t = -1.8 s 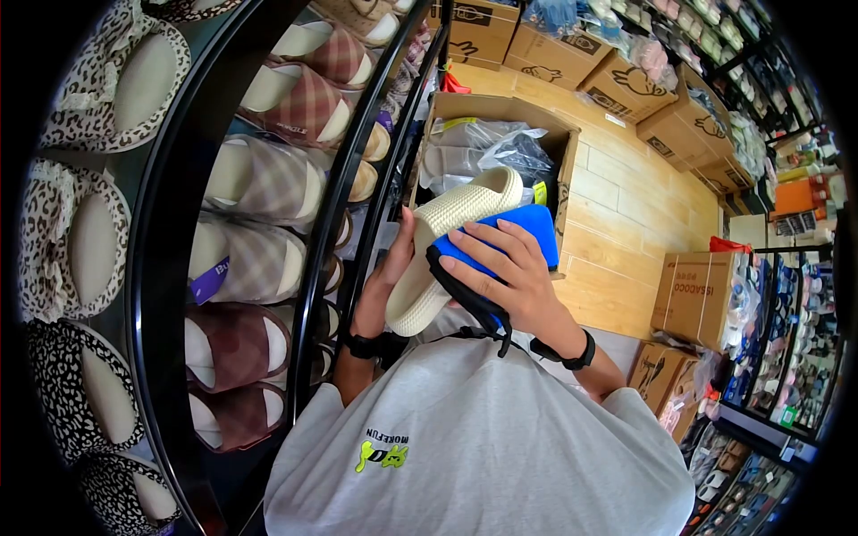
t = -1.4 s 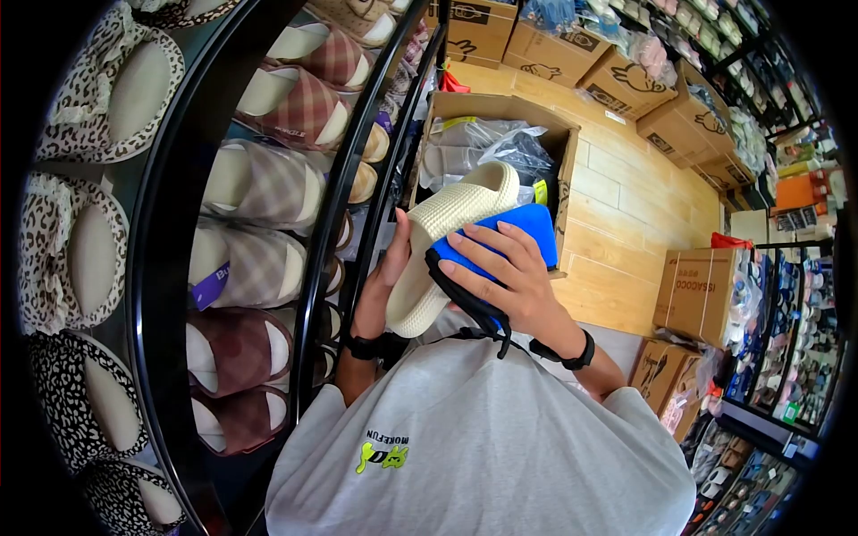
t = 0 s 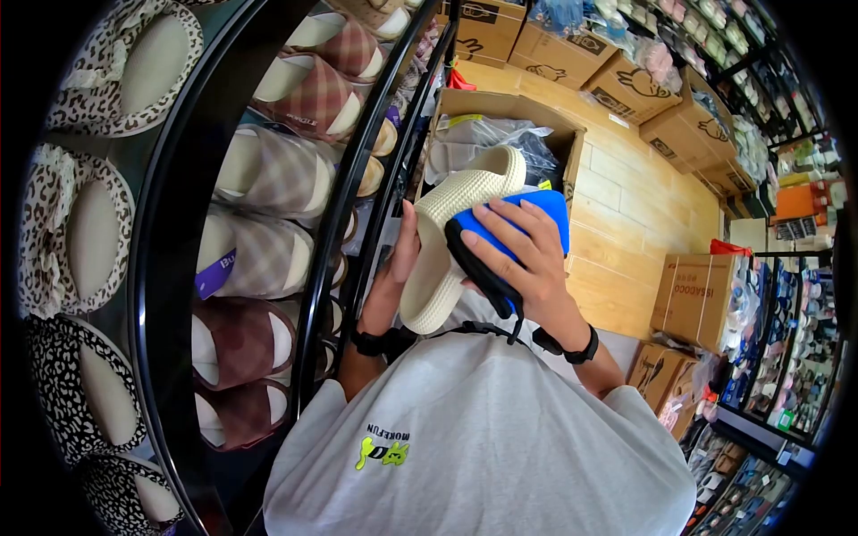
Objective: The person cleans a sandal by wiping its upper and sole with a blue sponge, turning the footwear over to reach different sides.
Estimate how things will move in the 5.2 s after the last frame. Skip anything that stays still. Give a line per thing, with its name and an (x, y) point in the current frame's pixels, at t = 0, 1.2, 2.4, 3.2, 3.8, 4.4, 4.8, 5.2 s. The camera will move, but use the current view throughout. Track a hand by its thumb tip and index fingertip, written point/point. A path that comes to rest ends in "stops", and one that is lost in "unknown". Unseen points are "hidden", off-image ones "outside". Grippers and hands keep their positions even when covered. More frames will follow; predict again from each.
cream textured slide sandal: (452, 236) hidden (445, 237) (436, 247) (438, 251) (451, 254) (450, 249) (441, 243)
blue and black sponge: (508, 248) (509, 260) (508, 246) (489, 264) (489, 255) (507, 247) (491, 265) (482, 260)
right hand: (466, 274)/(462, 230) (473, 289)/(461, 261) (471, 273)/(462, 234) (471, 290)/(442, 279) (468, 277)/(438, 260) (463, 275)/(455, 236) (463, 294)/(438, 278) (455, 286)/(428, 268)

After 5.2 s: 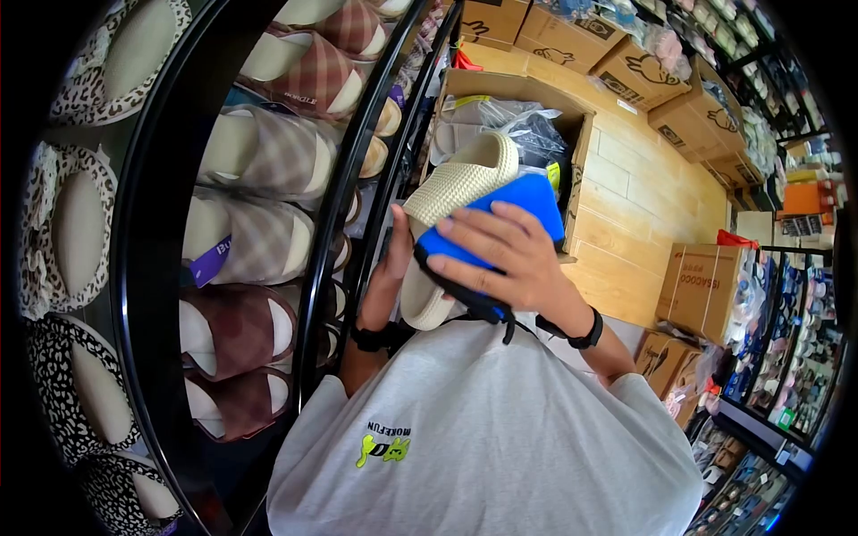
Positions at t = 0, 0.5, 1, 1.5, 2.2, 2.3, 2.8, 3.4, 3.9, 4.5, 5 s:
blue and black sponge: (491, 243) (496, 232) (498, 224) (507, 216) (485, 231) (481, 235) (499, 238) (519, 225) (517, 224) (505, 232) (498, 226)
left hand: (382, 197)/(458, 192) (380, 193)/(456, 194) (368, 195)/(449, 188) (360, 191)/(453, 194) unknown
right hand: (462, 270)/(433, 251) (461, 274)/(443, 242) (459, 262)/(442, 225) (464, 254)/(453, 206) (444, 270)/(428, 228) (445, 277)/(424, 240) (459, 274)/(444, 238) (477, 258)/(465, 218) (472, 258)/(463, 216) (460, 261)/(452, 223) (457, 258)/(448, 215)

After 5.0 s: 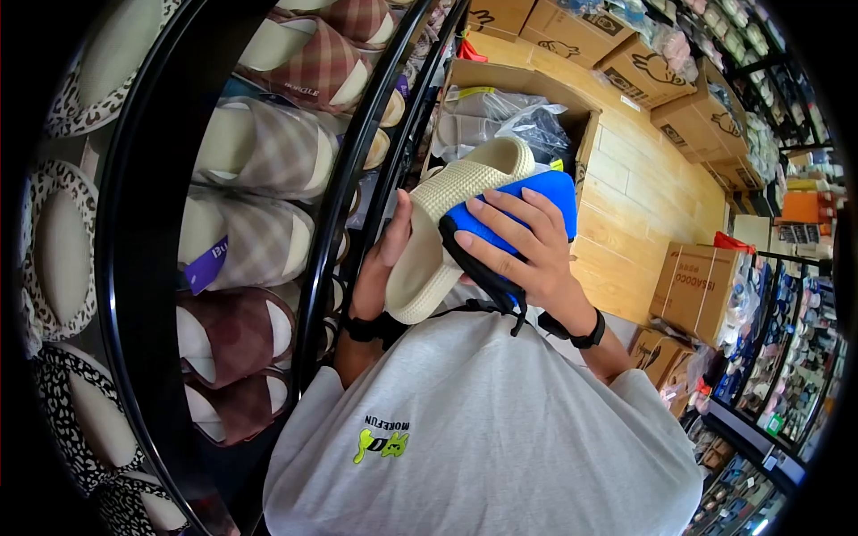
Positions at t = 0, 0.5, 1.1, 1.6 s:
blue and black sponge: (509, 234) (506, 229) (507, 222) (498, 220)
right hand: (465, 264)/(459, 223) (462, 262)/(456, 217) (459, 253)/(453, 206) (454, 255)/(444, 209)

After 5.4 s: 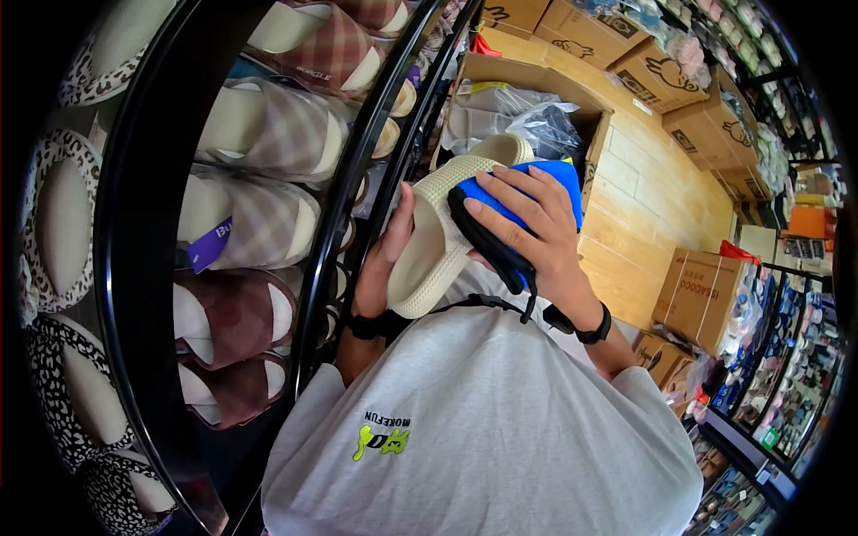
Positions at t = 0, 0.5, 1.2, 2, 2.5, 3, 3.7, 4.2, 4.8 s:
cream textured slide sandal: (450, 220) (460, 223) (473, 236) (481, 234) (475, 225) (466, 219) (471, 216) (466, 209) (466, 206)
blue and black sponge: (516, 217) (534, 230) (556, 243) (567, 245) (550, 232) (541, 219) (536, 225) (540, 212) (534, 210)
left hand: (386, 176)/(453, 188) (401, 179)/(468, 194) (417, 184)/(483, 198) (422, 184)/(483, 199) (415, 179)/(477, 193) (417, 174)/(481, 186) (422, 166)/(488, 176) (417, 158)/(486, 171) (412, 154)/(481, 168)
right hand: (473, 246)/(464, 200) (486, 256)/(482, 210) (508, 269)/(510, 223) (519, 262)/(527, 217) (502, 253)/(508, 205) (495, 244)/(495, 194) (491, 253)/(491, 212) (495, 239)/(497, 191) (492, 239)/(491, 193)

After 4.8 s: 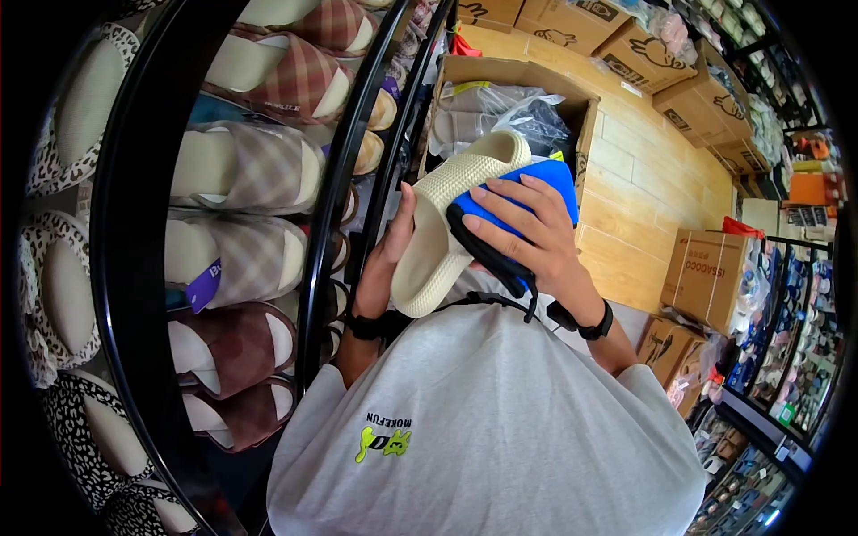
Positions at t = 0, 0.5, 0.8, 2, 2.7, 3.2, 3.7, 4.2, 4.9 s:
blue and black sponge: (513, 221) (512, 215) (503, 218) (503, 233) (495, 219) (501, 224) (518, 225) (514, 231) (521, 239)
left hand: (390, 173)/(463, 178) (379, 178)/(451, 182) (376, 180)/(448, 184) (379, 177)/(460, 181) (366, 183)/(440, 182) (374, 175)/(455, 175) (381, 180)/(460, 178) (380, 188)/(455, 187) (386, 192)/(459, 192)
right hand: (474, 253)/(466, 210) (471, 250)/(461, 205) (469, 252)/(456, 207) (462, 262)/(449, 225) (457, 253)/(443, 208) (463, 258)/(448, 216) (477, 252)/(470, 207) (470, 258)/(463, 214) (484, 262)/(475, 221)

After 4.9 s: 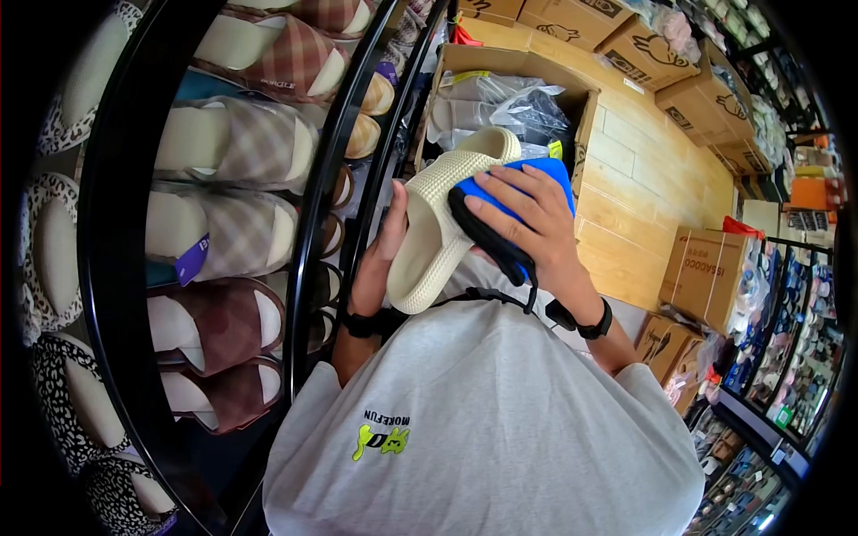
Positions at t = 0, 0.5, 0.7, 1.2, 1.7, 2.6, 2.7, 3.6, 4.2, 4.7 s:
left hand: (379, 170)/(454, 173) (389, 170)/(461, 175) (392, 169)/(463, 174) (393, 165)/(463, 170) (393, 162)/(462, 166) (389, 159)/(458, 166) (388, 160)/(457, 166) (391, 156)/(461, 163) (392, 158)/(459, 164) (397, 160)/(465, 166)
right hand: (476, 239)/(466, 194) (489, 234)/(481, 188) (479, 245)/(474, 199) (483, 236)/(477, 190) (479, 233)/(475, 186) (467, 228)/(458, 183) (469, 225)/(463, 174) (465, 236)/(460, 188) (479, 221)/(475, 171) (478, 229)/(475, 181)

